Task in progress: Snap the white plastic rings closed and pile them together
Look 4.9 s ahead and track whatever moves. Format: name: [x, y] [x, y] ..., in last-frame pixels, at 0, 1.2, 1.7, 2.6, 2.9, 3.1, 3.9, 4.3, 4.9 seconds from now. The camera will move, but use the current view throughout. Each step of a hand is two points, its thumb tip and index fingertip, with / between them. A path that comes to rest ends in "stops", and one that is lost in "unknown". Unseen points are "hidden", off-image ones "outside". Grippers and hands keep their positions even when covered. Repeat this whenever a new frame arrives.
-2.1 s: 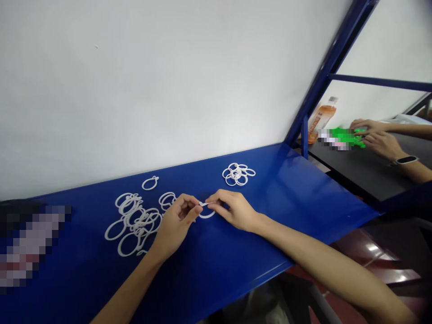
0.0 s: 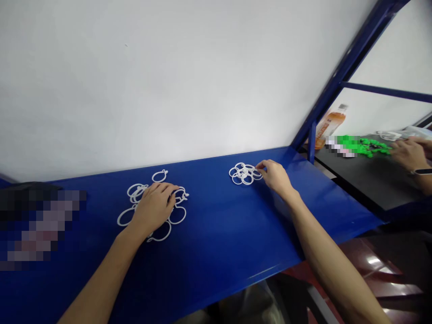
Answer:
white plastic ring: [179, 194] [192, 202] [211, 206] [216, 201] [214, 214] [213, 217] [257, 171] [256, 171] hidden
white plastic ring: hidden hidden [208, 209] [205, 200] [205, 200] [205, 200] [206, 201] [207, 204] [216, 208]
white plastic ring: [177, 215] [177, 215] [202, 221] [195, 221] stops
left hand: [176, 194]/[180, 189] [190, 196]/[194, 195] [203, 200]/[200, 200] [204, 201]/[204, 190] [205, 202]/[208, 208] [203, 204]/[207, 213] [207, 209]/[208, 195] [208, 208]/[210, 195] [208, 203]/[210, 194]
right hand: [260, 170]/[257, 169] [216, 202]/[213, 199] [215, 201]/[216, 202] [219, 195]/[218, 195] [215, 210]/[213, 213] [216, 214]/[212, 218] [256, 169]/[254, 168] [256, 165]/[254, 165] [217, 200]/[214, 201]

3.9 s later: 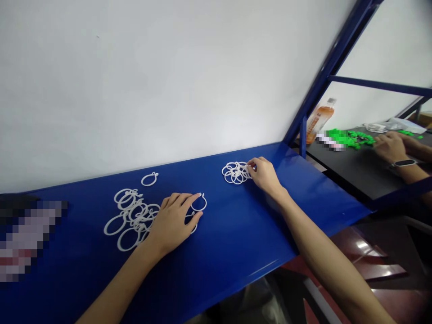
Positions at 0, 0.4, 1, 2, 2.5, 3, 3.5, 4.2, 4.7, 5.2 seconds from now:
white plastic ring: [198, 202] [200, 205] [209, 210] [210, 223] [243, 168] [250, 170] hidden hidden hidden hidden
white plastic ring: [189, 224] [189, 224] [189, 224] [189, 224] [189, 224] [187, 218] [198, 208] [208, 221] [203, 203] [242, 160]
left hand: [200, 210]/[201, 196] [202, 210]/[203, 196] [201, 204]/[202, 195] [200, 209]/[200, 217] [194, 205]/[194, 200] [187, 210]/[190, 211] [190, 202]/[189, 208] [199, 208]/[201, 214] [196, 205]/[200, 210] [164, 184]/[158, 179]
right hand: [249, 166]/[247, 166] [249, 162]/[247, 163] [210, 201]/[207, 202] [207, 215]/[203, 219] [240, 162]/[238, 162] [250, 160]/[247, 160] [210, 202]/[208, 194] [209, 214]/[205, 220] [208, 207]/[205, 208] [241, 161]/[240, 163]

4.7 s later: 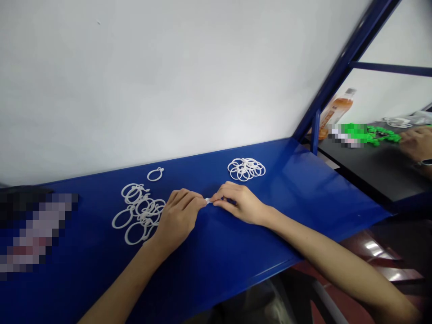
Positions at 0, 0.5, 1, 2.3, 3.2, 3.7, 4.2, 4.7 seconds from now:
white plastic ring: [209, 201] [249, 157] [249, 163] hidden hidden hidden hidden hidden
white plastic ring: [155, 176] [155, 176] [161, 173] [213, 217] [249, 163] hidden hidden hidden
white plastic ring: hidden hidden hidden hidden hidden [157, 212] [198, 204] [209, 203]
left hand: [201, 202]/[206, 207] [169, 180]/[164, 175] [167, 171]/[165, 170] [203, 205]/[207, 214] [145, 186]/[147, 183] [165, 207]/[164, 204] [198, 203]/[189, 208] [208, 214]/[206, 205]
right hand: [214, 204]/[210, 205] [248, 157]/[247, 159] [247, 160]/[245, 161] [214, 214]/[212, 220] [245, 161]/[243, 160] [232, 175]/[229, 173] [210, 212]/[206, 197] [213, 203]/[211, 201]

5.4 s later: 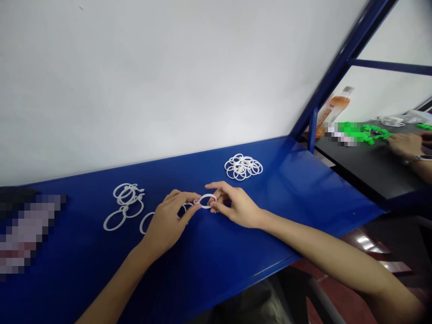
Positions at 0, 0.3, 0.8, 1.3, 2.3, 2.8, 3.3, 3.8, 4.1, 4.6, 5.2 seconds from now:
white plastic ring: [207, 201] [211, 211] [210, 219] [211, 224] [255, 180] stops
white plastic ring: hidden hidden hidden hidden [185, 209] [184, 210] [188, 207] [201, 207] [202, 209] [206, 201] [215, 209]
white plastic ring: hidden hidden hidden hidden hidden hidden hidden hidden hidden [191, 214] [201, 213]
left hand: [199, 203]/[199, 201] [203, 206]/[204, 207] [201, 204]/[202, 207] [201, 208]/[202, 220] [189, 206]/[193, 202] [186, 206]/[191, 202] [187, 199]/[183, 204] [197, 201]/[189, 211] [199, 200]/[191, 212] [199, 200]/[192, 211] [200, 205]/[202, 196]
right hand: [210, 205]/[204, 192] [210, 206]/[208, 205] [208, 212]/[208, 212] [212, 219]/[209, 225] [254, 174]/[250, 176] [257, 176]/[258, 175] [253, 170]/[254, 171] [208, 209]/[213, 212] [206, 224]/[207, 218] [209, 207]/[215, 209] [213, 201]/[207, 200]

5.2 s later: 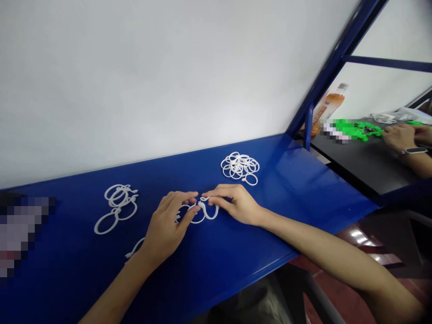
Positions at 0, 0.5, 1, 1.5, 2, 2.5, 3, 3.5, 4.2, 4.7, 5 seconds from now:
white plastic ring: [211, 209] [210, 217] [211, 218] [210, 216] [204, 200] [248, 182] stops
white plastic ring: [196, 213] [196, 213] [196, 213] [196, 213] [196, 213] [197, 214] [198, 218] [198, 215] [204, 214] stops
left hand: [196, 205]/[197, 196] [199, 208]/[203, 212] [198, 212]/[207, 214] [196, 208]/[201, 214] [198, 207]/[197, 208] [197, 210]/[199, 200] [197, 206]/[197, 207] [197, 205]/[197, 204] [198, 208]/[195, 209] [201, 207]/[197, 209] [199, 205]/[194, 210]
right hand: [209, 201]/[202, 200] [208, 211]/[205, 212] [208, 209]/[206, 213] [208, 210]/[202, 207] [207, 213]/[207, 208] [244, 185]/[246, 186] [244, 186]/[245, 184] [245, 187]/[246, 186] [209, 215]/[208, 206] [206, 212]/[204, 204] [199, 242]/[196, 202]

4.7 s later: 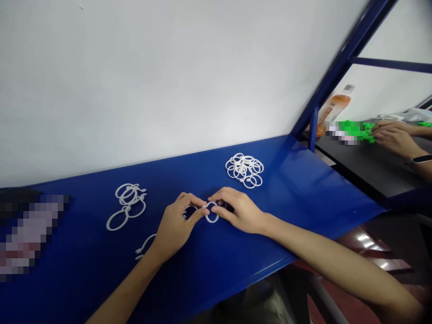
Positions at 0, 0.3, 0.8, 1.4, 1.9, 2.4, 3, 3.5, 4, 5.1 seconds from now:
white plastic ring: [212, 212] [212, 211] [217, 210] [220, 206] [217, 202] [216, 221] [213, 208] [221, 197] [240, 183] [242, 184]
white plastic ring: [191, 213] [191, 213] hidden hidden hidden hidden hidden [194, 214] [193, 215] [207, 215]
left hand: [207, 206]/[204, 208] [205, 205]/[200, 209] [207, 208]/[204, 211] [204, 208]/[209, 206] [203, 207]/[203, 208] [208, 211]/[204, 211] [203, 204]/[201, 209] [202, 205]/[202, 201] [198, 212]/[200, 211] [205, 206]/[201, 209]
right hand: [212, 211]/[210, 203] [205, 240]/[203, 201] [211, 225]/[206, 203] [215, 220]/[211, 198] [215, 215]/[209, 198] [216, 215]/[212, 215] [213, 218]/[210, 201] [222, 207]/[221, 205] [239, 188]/[240, 188] [216, 216]/[216, 206]

